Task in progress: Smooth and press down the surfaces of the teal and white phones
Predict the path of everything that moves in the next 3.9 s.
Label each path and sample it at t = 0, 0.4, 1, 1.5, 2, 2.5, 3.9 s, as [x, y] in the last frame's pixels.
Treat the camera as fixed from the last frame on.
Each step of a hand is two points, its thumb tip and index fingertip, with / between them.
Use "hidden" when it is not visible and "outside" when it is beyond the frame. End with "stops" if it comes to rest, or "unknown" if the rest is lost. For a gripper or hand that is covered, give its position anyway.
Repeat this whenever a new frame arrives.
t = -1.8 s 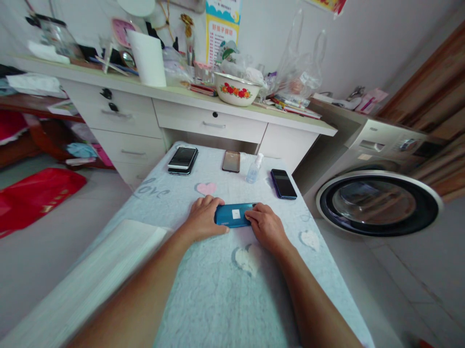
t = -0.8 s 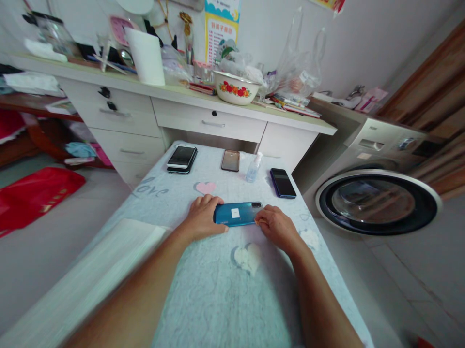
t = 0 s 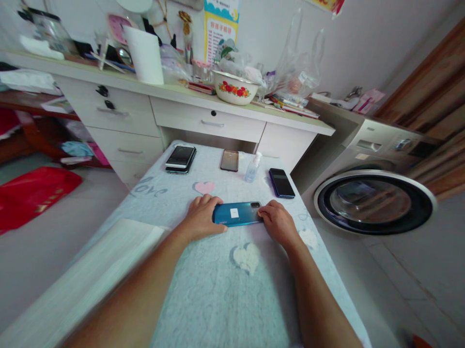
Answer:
right hand: [263, 213]/[258, 216] [253, 213]/[247, 214] [264, 210]/[258, 211] [265, 210]/[259, 210] [262, 204]/[257, 204] [265, 218]/[257, 221] [267, 215]/[261, 219]

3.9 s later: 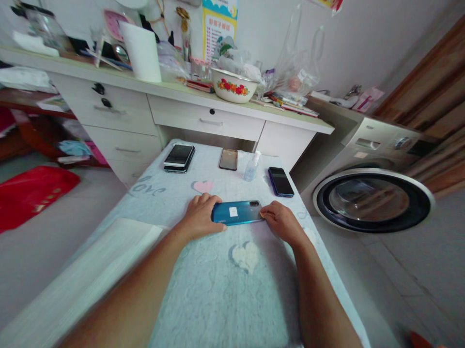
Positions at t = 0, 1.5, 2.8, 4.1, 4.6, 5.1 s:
right hand: [266, 214]/[260, 217] [261, 216]/[257, 221] [262, 207]/[257, 209] [257, 201]/[256, 208] [250, 202]/[248, 208] [246, 203]/[243, 207]

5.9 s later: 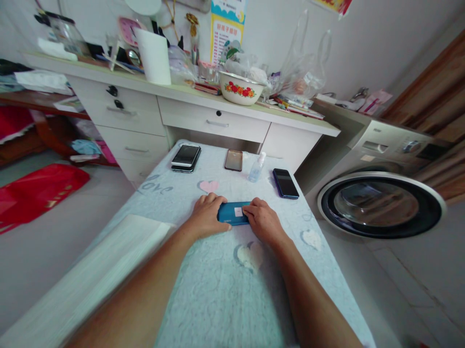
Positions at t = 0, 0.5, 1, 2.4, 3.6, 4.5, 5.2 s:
teal smartphone: [240, 213] [241, 214] [240, 211] [241, 203] [233, 203] [237, 207] [240, 207]
left hand: [229, 228]/[227, 206] [229, 228]/[227, 205] [230, 224]/[225, 201] [233, 207]/[220, 213] [224, 209]/[228, 207] [230, 209]/[234, 206] [229, 209]/[233, 206]
right hand: [246, 211]/[243, 217] [250, 214]/[247, 221] [243, 217]/[239, 221] [251, 202]/[244, 201] [245, 200]/[239, 199] [236, 204]/[232, 205] [245, 204]/[239, 203]

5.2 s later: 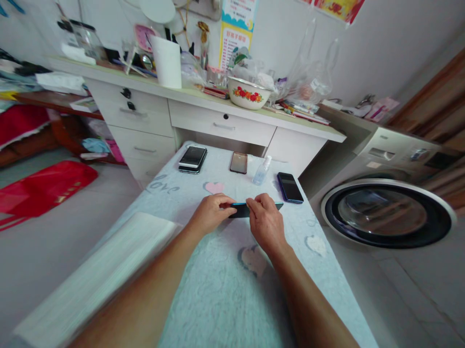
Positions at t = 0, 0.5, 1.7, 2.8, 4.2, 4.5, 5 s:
teal smartphone: [246, 210] [265, 208] [265, 208] [246, 211] [251, 208] [251, 208] [243, 209]
right hand: [251, 207]/[244, 205] [239, 210]/[233, 207] [237, 212]/[232, 209] [252, 208]/[246, 207] [265, 203]/[260, 202] [265, 204]/[258, 203] [247, 207]/[242, 206]

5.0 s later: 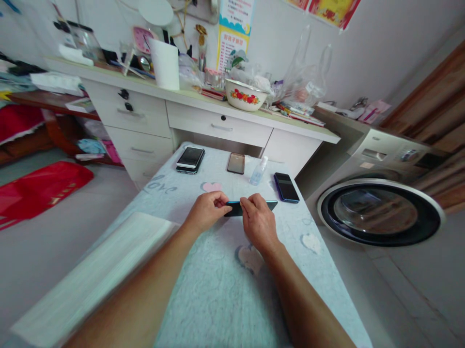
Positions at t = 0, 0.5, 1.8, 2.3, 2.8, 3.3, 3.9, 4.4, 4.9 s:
teal smartphone: [240, 208] [237, 209] [246, 209] [249, 209] [246, 208] [263, 207] [264, 207] [246, 209] [249, 208]
right hand: [244, 206]/[238, 205] [240, 207]/[237, 210] [255, 205]/[248, 203] [270, 202]/[264, 202] [254, 205]/[249, 204] [235, 209]/[231, 208] [236, 208]/[231, 208] [254, 205]/[247, 203] [267, 202]/[260, 200]

